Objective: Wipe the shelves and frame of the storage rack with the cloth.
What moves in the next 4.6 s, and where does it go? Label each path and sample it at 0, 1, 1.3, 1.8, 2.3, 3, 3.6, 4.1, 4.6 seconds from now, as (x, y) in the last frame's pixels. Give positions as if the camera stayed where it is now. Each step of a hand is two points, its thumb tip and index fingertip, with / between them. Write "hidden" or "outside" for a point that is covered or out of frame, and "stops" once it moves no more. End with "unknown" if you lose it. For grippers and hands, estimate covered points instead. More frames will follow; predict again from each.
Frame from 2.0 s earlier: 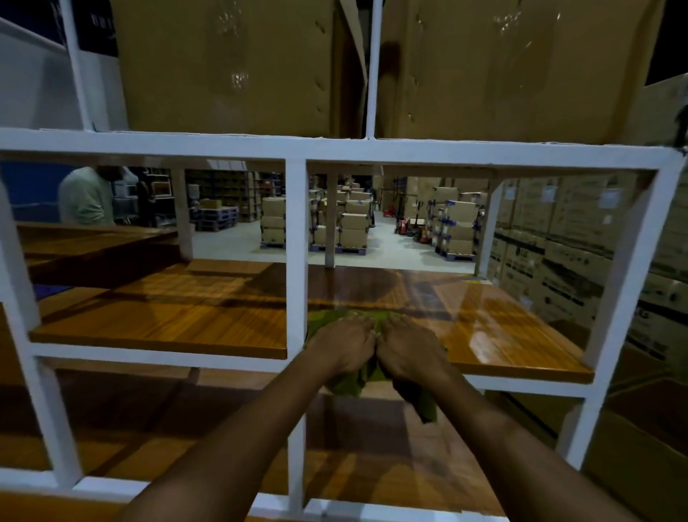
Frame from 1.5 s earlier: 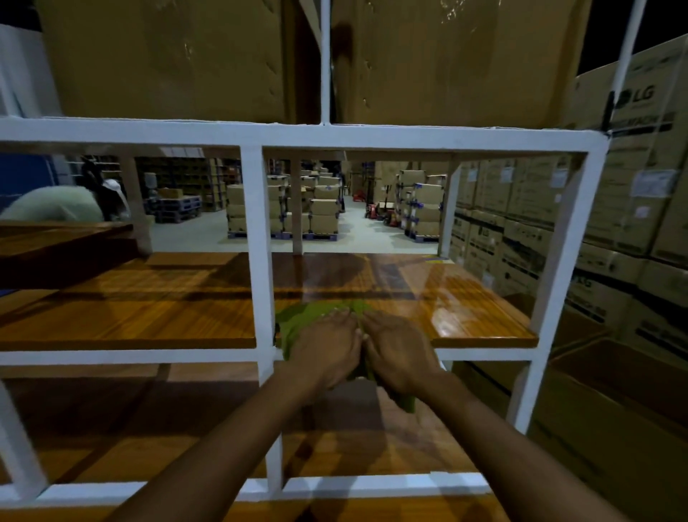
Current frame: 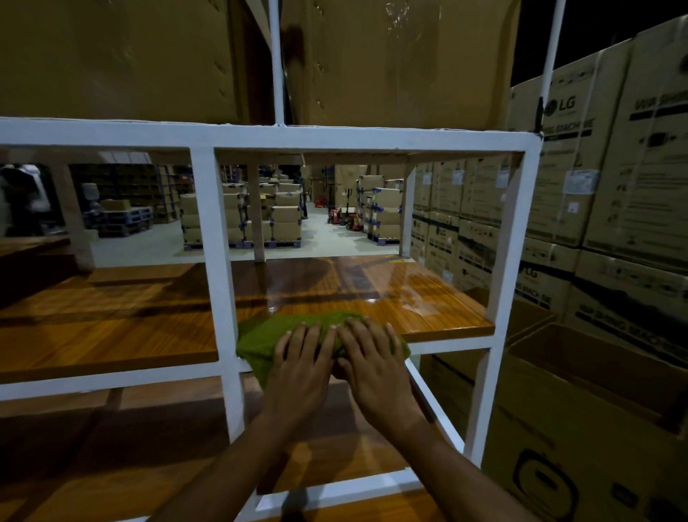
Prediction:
green cloth: (317, 339) (419, 322) (432, 323) (429, 315) (430, 296) (442, 327) (420, 294) (403, 283) (412, 292)
left hand: (325, 364)/(327, 329) (452, 322)/(436, 308) (425, 323)/(417, 333) (414, 297)/(409, 297) (419, 282)/(411, 285) (431, 300)/(428, 310) (421, 315)/(414, 326) (424, 316)/(414, 329) (424, 317)/(419, 308)
right hand: (343, 356)/(340, 325) (448, 325)/(433, 316) (427, 323)/(417, 320) (422, 304)/(423, 289) (410, 322)/(412, 283) (414, 314)/(420, 311) (399, 286)/(405, 277) (386, 284)/(387, 271) (388, 290)/(396, 276)

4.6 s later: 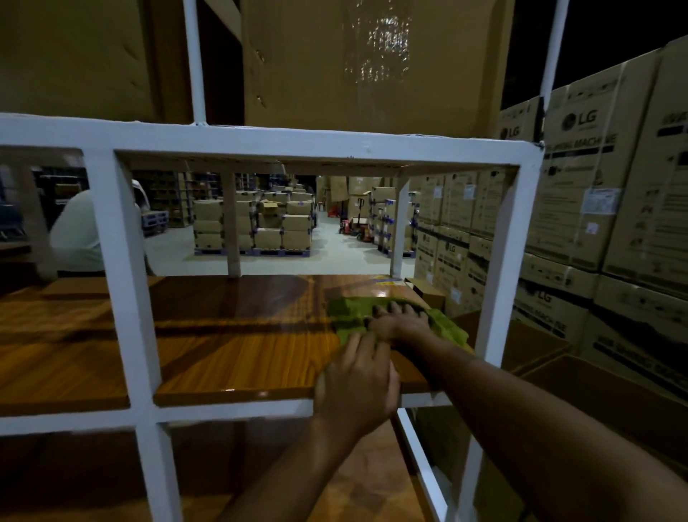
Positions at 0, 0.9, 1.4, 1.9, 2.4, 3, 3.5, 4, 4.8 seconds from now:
green cloth: (392, 323) (414, 377) (469, 378) (498, 360) (516, 248) (505, 341) (502, 354) (521, 248) (503, 352)
left hand: (392, 363)/(389, 349) (388, 394)/(386, 364) (496, 389)/(490, 376) (496, 326)/(483, 310) (516, 194)/(498, 183) (499, 318)/(485, 298) (496, 334)/(486, 315) (518, 205)/(496, 188) (498, 333)/(485, 310)
right hand: (363, 320)/(376, 303) (395, 395)/(392, 361) (487, 395)/(493, 377) (500, 335)/(502, 323) (519, 215)/(520, 206) (501, 327)/(506, 307) (499, 345)/(503, 324) (521, 223)/(522, 207) (500, 344)/(499, 327)

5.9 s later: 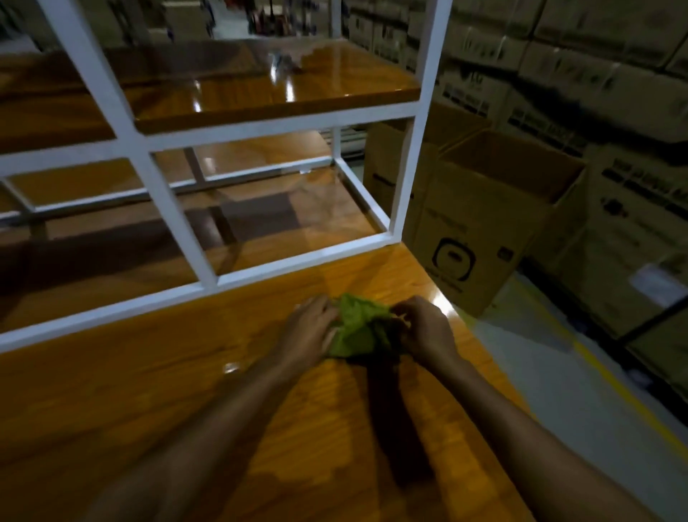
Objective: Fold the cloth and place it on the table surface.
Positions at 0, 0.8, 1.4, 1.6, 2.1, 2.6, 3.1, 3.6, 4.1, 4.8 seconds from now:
green cloth: (363, 327) (373, 339) (365, 372) (335, 374) (319, 339) (329, 314) (347, 325) (345, 371) (352, 368) (352, 369)
left hand: (335, 330)/(336, 322) (346, 341)/(345, 348) (336, 333)/(341, 322) (314, 335)/(314, 322) (235, 295)/(244, 294) (235, 246)/(244, 246) (248, 351)/(265, 344) (284, 385)/(283, 366) (335, 366)/(326, 328) (289, 320)/(293, 316)
right hand: (392, 327)/(391, 317) (362, 372)/(362, 338) (353, 347)/(355, 313) (360, 341)/(361, 316) (417, 320)/(412, 324) (441, 277)/(439, 286) (456, 379)/(445, 376) (403, 404)/(415, 399) (356, 383)/(381, 342) (421, 335)/(418, 318)

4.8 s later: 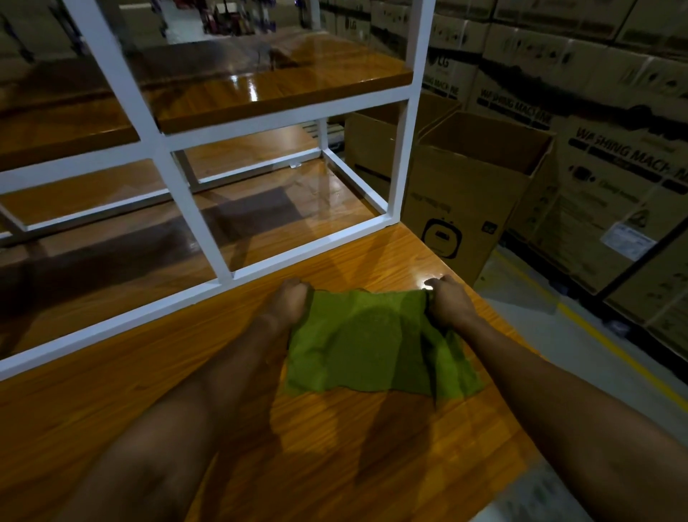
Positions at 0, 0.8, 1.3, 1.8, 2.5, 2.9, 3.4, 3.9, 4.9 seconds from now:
green cloth: (373, 342) (376, 363) (377, 368) (375, 367) (374, 365) (372, 365) (372, 364) (335, 366) (333, 363)
left hand: (308, 305)/(310, 300) (286, 375)/(294, 370) (292, 401)/(290, 395) (369, 363)/(367, 330) (325, 354)/(317, 327) (297, 352)/(288, 351) (304, 348)/(299, 333) (281, 336)/(285, 349) (293, 344)/(302, 338)
right hand: (433, 302)/(427, 289) (467, 366)/(460, 362) (470, 394)/(464, 383) (368, 357)/(375, 329) (427, 360)/(431, 332) (454, 353)/(468, 358) (458, 330)/(462, 329) (293, 352)/(303, 349) (366, 340)/(380, 346)

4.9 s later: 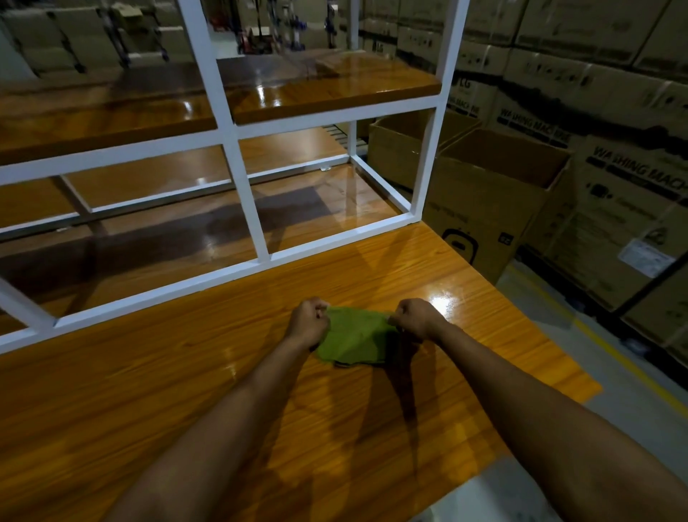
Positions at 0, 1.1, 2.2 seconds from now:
green cloth: (358, 336) (407, 326) (473, 290)
left hand: (323, 316)/(331, 312) (401, 328)/(395, 301) (455, 293)/(464, 270)
right hand: (389, 316)/(401, 322) (413, 326)/(423, 305) (467, 297)/(485, 282)

